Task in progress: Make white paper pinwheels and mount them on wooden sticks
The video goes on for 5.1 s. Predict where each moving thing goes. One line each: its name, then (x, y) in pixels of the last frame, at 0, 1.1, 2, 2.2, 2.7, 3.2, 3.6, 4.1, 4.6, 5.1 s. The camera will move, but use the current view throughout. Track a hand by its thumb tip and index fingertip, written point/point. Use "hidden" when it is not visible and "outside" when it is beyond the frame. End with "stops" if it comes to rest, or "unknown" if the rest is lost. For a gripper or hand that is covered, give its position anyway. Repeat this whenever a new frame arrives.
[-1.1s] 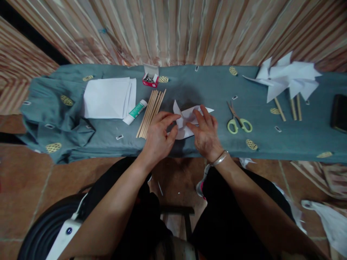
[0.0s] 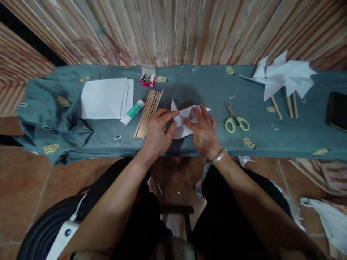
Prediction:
left hand: (174, 122)/(180, 115) (173, 121)/(178, 114) (172, 120)/(178, 113) (172, 121)/(178, 114) (170, 120)/(176, 112) (166, 124)/(168, 113) (167, 125)/(161, 106) (168, 124)/(155, 102) (170, 117)/(168, 109) (185, 127)/(181, 122)
right hand: (193, 129)/(182, 123) (195, 128)/(185, 126) (194, 129)/(181, 125) (193, 129)/(181, 125) (198, 128)/(185, 120) (195, 124)/(198, 110) (193, 122)/(197, 108) (191, 126)/(197, 107) (199, 117)/(205, 107) (196, 118)/(202, 105)

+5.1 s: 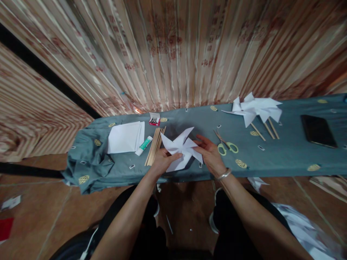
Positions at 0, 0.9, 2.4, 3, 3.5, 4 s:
white paper pinwheel: (181, 150) (181, 149) (171, 144) (115, 136) (120, 137) (121, 136)
left hand: (184, 155)/(182, 150) (182, 151)/(176, 140) (168, 145)/(164, 137) (117, 138)/(113, 135) (120, 137)/(116, 134) (121, 137)/(118, 135)
right hand: (192, 147)/(196, 136) (186, 151)/(188, 137) (184, 146)/(185, 146) (156, 121)/(156, 122) stops

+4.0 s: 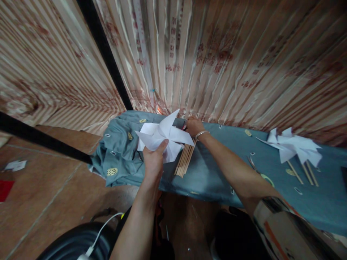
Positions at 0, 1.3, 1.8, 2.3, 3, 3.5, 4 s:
white paper pinwheel: (166, 138) (171, 139) (172, 140) (173, 140) (174, 140) (176, 141) (198, 146)
left hand: (168, 139)/(161, 135) (173, 141)/(165, 134) (174, 141)/(166, 135) (175, 141)/(167, 136) (175, 141)/(168, 136) (180, 142)/(171, 136) (202, 147)/(193, 141)

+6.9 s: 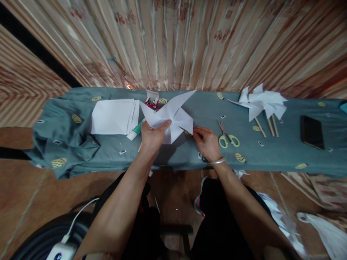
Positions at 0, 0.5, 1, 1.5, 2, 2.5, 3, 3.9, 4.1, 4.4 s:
white paper pinwheel: (172, 120) (172, 120) (173, 121) (185, 126) (191, 130) stops
left hand: (173, 119)/(164, 111) (172, 120)/(164, 113) (172, 121)/(167, 116) (186, 127)/(180, 120) (194, 130)/(187, 121) (193, 132)/(186, 120) (194, 133)/(188, 121) (194, 135)/(188, 121) stops
right hand: (194, 133)/(190, 132) (192, 136)/(189, 135) (192, 139)/(191, 140) (200, 136)/(200, 138) (196, 135)/(195, 137) (195, 135)/(195, 135) stops

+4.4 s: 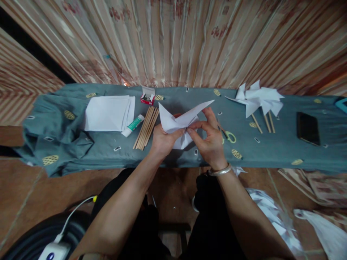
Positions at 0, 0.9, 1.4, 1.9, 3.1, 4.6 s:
white paper pinwheel: (185, 127) (184, 126) (184, 127) (184, 127) (184, 128) (163, 116)
left hand: (188, 130)/(180, 118) (187, 128)/(180, 117) (186, 128)/(180, 116) (185, 129)/(179, 117) (186, 130)/(180, 117) (166, 117)/(157, 112)
right hand: (189, 131)/(189, 130) (187, 131)/(187, 128) (187, 131)/(187, 129) (186, 131)/(187, 129) (186, 132)/(188, 133) (195, 138)/(194, 138)

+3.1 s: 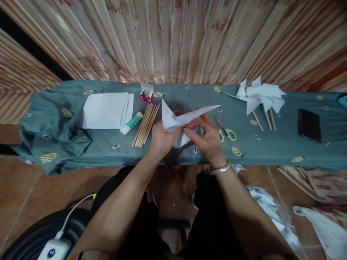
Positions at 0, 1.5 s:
white paper pinwheel: (183, 126) (162, 114)
left hand: (185, 127)/(179, 114) (165, 115)/(155, 109)
right hand: (185, 129)/(187, 130) (194, 135)/(194, 135)

